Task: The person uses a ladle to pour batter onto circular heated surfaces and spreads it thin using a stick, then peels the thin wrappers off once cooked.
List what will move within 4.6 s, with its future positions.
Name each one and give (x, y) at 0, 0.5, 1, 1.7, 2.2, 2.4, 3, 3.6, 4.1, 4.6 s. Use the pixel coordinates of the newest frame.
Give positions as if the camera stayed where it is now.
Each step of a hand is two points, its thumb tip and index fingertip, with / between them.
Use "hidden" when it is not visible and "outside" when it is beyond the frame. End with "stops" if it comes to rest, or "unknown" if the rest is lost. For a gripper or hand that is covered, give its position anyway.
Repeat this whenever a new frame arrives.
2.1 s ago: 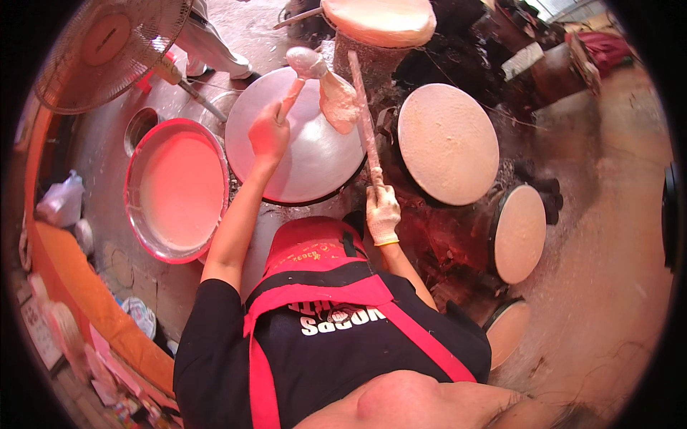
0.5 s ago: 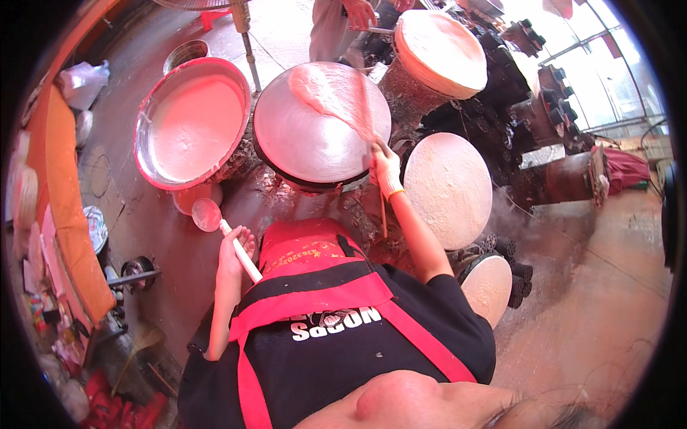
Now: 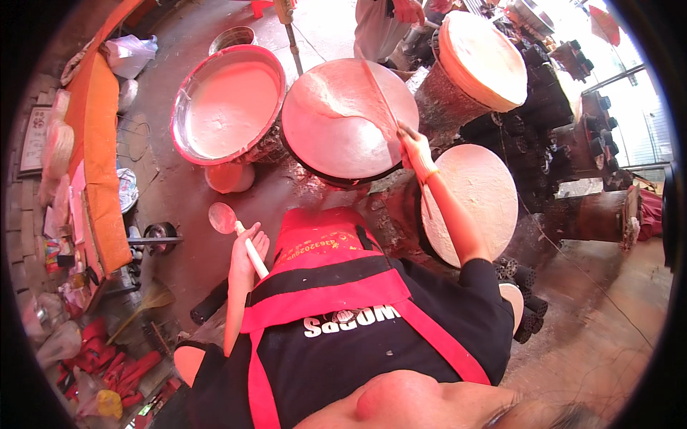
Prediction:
metal ladle with white handle: (243, 236) (234, 254) (227, 198) (182, 230) (193, 225) (189, 229) (200, 228) (242, 224) (258, 218) (260, 205)
long flat wooden spreading stick: (399, 134) (366, 142) (351, 164) (298, 115) (305, 159) (280, 137) (317, 184) (335, 185) (374, 166) (375, 199)
left hand: (254, 229)/(258, 225) (246, 249)/(249, 245) (239, 196)/(245, 194) (189, 235)/(194, 232) (200, 228)/(207, 224) (196, 234)/(202, 228) (207, 232)/(213, 227) (252, 228)/(259, 224) (269, 223)/(275, 220) (267, 210)/(267, 210)
right hand: (398, 134)/(395, 126) (378, 148)/(370, 142) (355, 194)/(357, 184) (295, 114)/(302, 111) (312, 149)/(308, 148) (282, 128)/(285, 128) (316, 182)/(320, 178) (335, 188)/(338, 180) (374, 162)/(379, 152) (372, 186)/(379, 177)

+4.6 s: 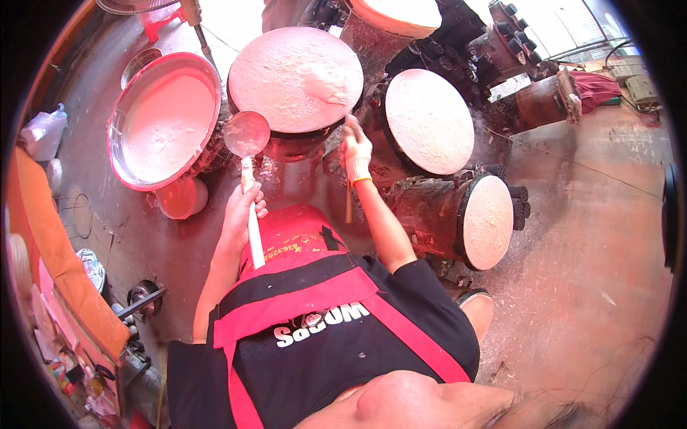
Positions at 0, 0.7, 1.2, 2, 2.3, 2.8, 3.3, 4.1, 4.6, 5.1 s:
metal ladle with white handle: (248, 182) (264, 133) (259, 149) (211, 197) (256, 211) (332, 257) (463, 283) (481, 348) (469, 377) (475, 336)
long flat wooden spreading stick: (350, 139) (349, 144) (328, 150) (292, 170) (384, 255) (453, 267) (480, 388) outside outside (411, 368)
thin round cooked wrapper: (478, 316) (478, 316) (478, 316) (478, 316) (478, 316) (466, 293) (473, 339) outside stops
left hand: (258, 184)/(256, 185) (274, 130)/(269, 132) (265, 143)/(270, 146) (217, 198)/(213, 201) (258, 210)/(264, 217) (335, 256)/(340, 267) (464, 290)/(461, 291) (496, 341)/(493, 355) (469, 379)/(466, 380) (470, 329)/(475, 330)
right hand: (344, 128)/(345, 120) (350, 154)/(351, 144) (334, 164)/(335, 151) (297, 198)/(307, 182) (367, 256)/(361, 258) (424, 284)/(445, 294) (485, 386)/(481, 381) outside outside (379, 354)/(395, 370)

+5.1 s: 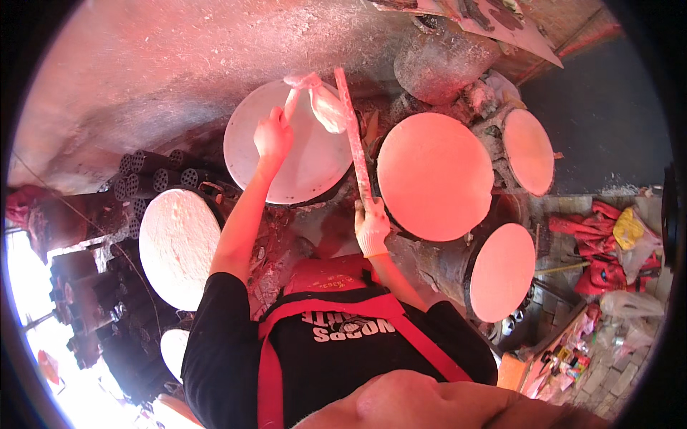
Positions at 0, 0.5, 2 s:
metal ladle with white handle: (288, 113) (222, 164) (236, 286)
long flat wooden spreading stick: (359, 161) (332, 173) (355, 140)
left hand: (284, 126)/(282, 120) (228, 169)/(234, 176) (246, 274)/(246, 271)
right hand: (359, 205)/(366, 183) (327, 176)/(331, 165) (345, 137)/(340, 129)

